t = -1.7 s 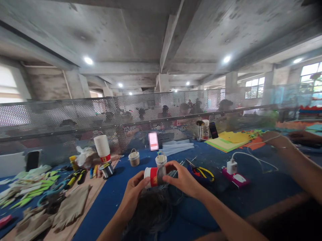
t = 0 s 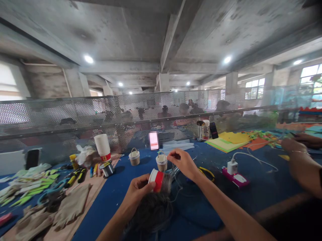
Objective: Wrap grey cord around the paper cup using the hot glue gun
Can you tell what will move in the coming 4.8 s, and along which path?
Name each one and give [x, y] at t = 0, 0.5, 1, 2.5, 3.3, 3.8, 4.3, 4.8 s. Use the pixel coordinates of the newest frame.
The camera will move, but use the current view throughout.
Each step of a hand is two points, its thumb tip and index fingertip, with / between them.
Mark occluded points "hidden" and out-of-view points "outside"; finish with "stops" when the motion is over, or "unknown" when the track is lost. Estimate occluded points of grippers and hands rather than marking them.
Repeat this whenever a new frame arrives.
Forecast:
red and white paper cup: [159, 181] [160, 182] [158, 181] [153, 171] [149, 170] stops
blue hot glue gun: hidden hidden hidden [200, 165] [172, 173] [172, 174] stops
left hand: [147, 184]/[147, 189] [146, 184]/[150, 183] [146, 181]/[148, 182] [141, 176]/[142, 175] [139, 174]/[141, 174] stops
right hand: [159, 158]/[160, 158] [159, 163]/[160, 164] [160, 160]/[160, 162] [186, 169]/[185, 161] [159, 181]/[162, 185] [160, 184]/[160, 185] [160, 184]/[162, 184] [159, 185]/[164, 184]

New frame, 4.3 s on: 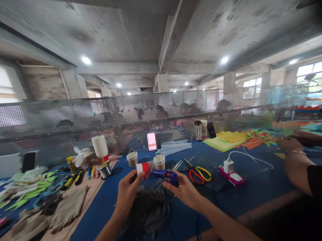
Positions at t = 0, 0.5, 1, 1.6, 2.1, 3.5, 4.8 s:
blue hot glue gun: [167, 175] [167, 176] [167, 176] [167, 175] [169, 173] [168, 174] [176, 171]
right hand: [156, 184]/[159, 184] [156, 185]/[160, 184] [156, 185]/[161, 185] [157, 183]/[160, 184] [157, 181]/[158, 181] [156, 184]/[157, 183] [170, 178]/[169, 169]

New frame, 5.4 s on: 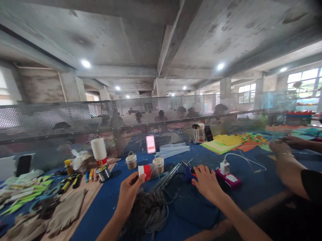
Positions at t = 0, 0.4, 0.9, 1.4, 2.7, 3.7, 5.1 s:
red and white paper cup: [147, 172] [149, 174] [151, 178] [153, 180] [152, 178] [149, 176] [153, 184]
left hand: [135, 176]/[137, 175] [136, 176]/[139, 174] [140, 179]/[142, 181] [142, 181]/[145, 183] [138, 180]/[142, 175] [136, 177]/[139, 174] [142, 182]/[144, 185]
right hand: [185, 178]/[184, 169] [151, 176]/[151, 169] [153, 157]/[153, 160] [152, 157]/[152, 160] [150, 170]/[149, 174] [151, 167]/[147, 163] [153, 167]/[154, 169]

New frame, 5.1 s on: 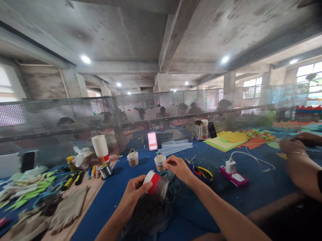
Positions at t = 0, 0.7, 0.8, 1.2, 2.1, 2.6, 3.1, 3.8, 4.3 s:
red and white paper cup: [156, 184] [155, 181] [154, 179] [146, 172] [148, 173] [147, 172] [146, 173] [149, 174] [149, 174]
blue hot glue gun: [195, 171] [195, 171] [195, 171] [195, 171] [200, 175] [200, 163] [179, 153] [185, 148] [184, 147]
grey cord: [152, 211] [152, 210] [153, 210] [152, 209] [152, 204] stops
left hand: [144, 182]/[146, 185] [144, 181]/[146, 181] [142, 179]/[145, 178] [135, 173]/[139, 173] [137, 175]/[138, 173] [137, 175]/[137, 176] [135, 174]/[137, 172] [139, 175]/[139, 181] [140, 175]/[141, 178]
right hand: [156, 166]/[156, 167] [153, 167]/[153, 171] [155, 164]/[153, 169] [156, 181]/[154, 179] [194, 176]/[194, 174] [187, 172]/[183, 168] [166, 162]/[168, 160] [170, 156]/[168, 155] [170, 156]/[167, 155]

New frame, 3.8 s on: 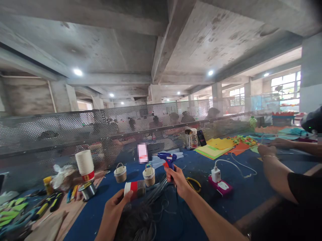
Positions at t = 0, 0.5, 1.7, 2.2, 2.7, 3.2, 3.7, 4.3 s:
left hand: [123, 192]/[124, 199] [124, 192]/[126, 195] [125, 192]/[127, 191] [126, 191]/[127, 195] [125, 192]/[127, 192] stops
right hand: [156, 168]/[155, 168] [156, 169]/[154, 168] [156, 170]/[153, 169] [156, 172]/[154, 171] [157, 175]/[153, 174] [154, 176]/[151, 175] stops

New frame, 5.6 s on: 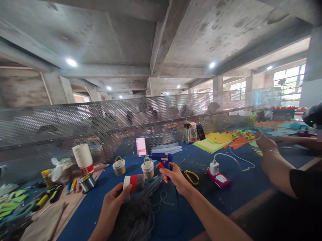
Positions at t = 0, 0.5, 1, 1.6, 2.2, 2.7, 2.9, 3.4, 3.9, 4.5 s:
blue hot glue gun: [163, 159] [163, 164] [153, 178] [151, 180] stops
right hand: [151, 170]/[149, 169] [149, 172]/[147, 174] [140, 189]/[145, 186] [140, 191]/[145, 187] [140, 190]/[145, 188] [140, 191]/[145, 191] stops

